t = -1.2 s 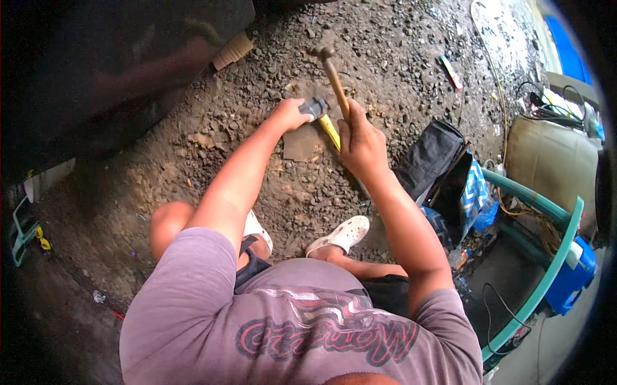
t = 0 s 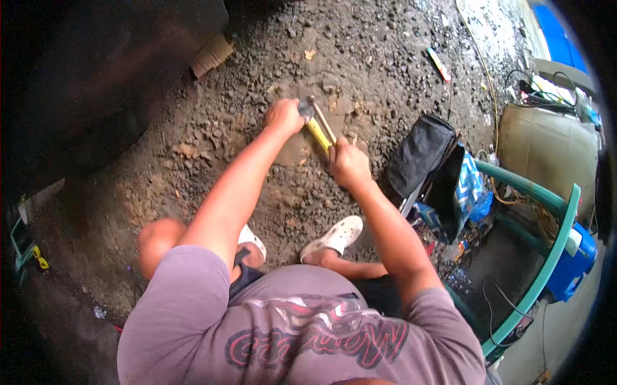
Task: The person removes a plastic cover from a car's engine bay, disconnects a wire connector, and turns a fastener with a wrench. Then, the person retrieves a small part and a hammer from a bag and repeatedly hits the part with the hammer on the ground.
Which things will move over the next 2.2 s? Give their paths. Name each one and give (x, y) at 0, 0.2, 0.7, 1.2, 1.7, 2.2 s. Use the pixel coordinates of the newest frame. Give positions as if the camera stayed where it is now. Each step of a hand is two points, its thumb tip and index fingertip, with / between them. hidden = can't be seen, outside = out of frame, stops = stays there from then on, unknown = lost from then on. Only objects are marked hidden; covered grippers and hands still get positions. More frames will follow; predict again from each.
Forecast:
wooden-handled hammer: (324, 121) (345, 96) (391, 156) (417, 205) hidden hidden
small dark gray part: (305, 109) (306, 108) (302, 110) (375, 224) hidden hidden
left hand: (306, 119)/(297, 104) (311, 118)/(302, 106) (305, 121)/(294, 110) (370, 238)/(365, 228) unknown
right hand: (333, 148)/(342, 149) (346, 134)/(353, 131) (381, 184)/(388, 180) (399, 225)/(391, 202) unknown

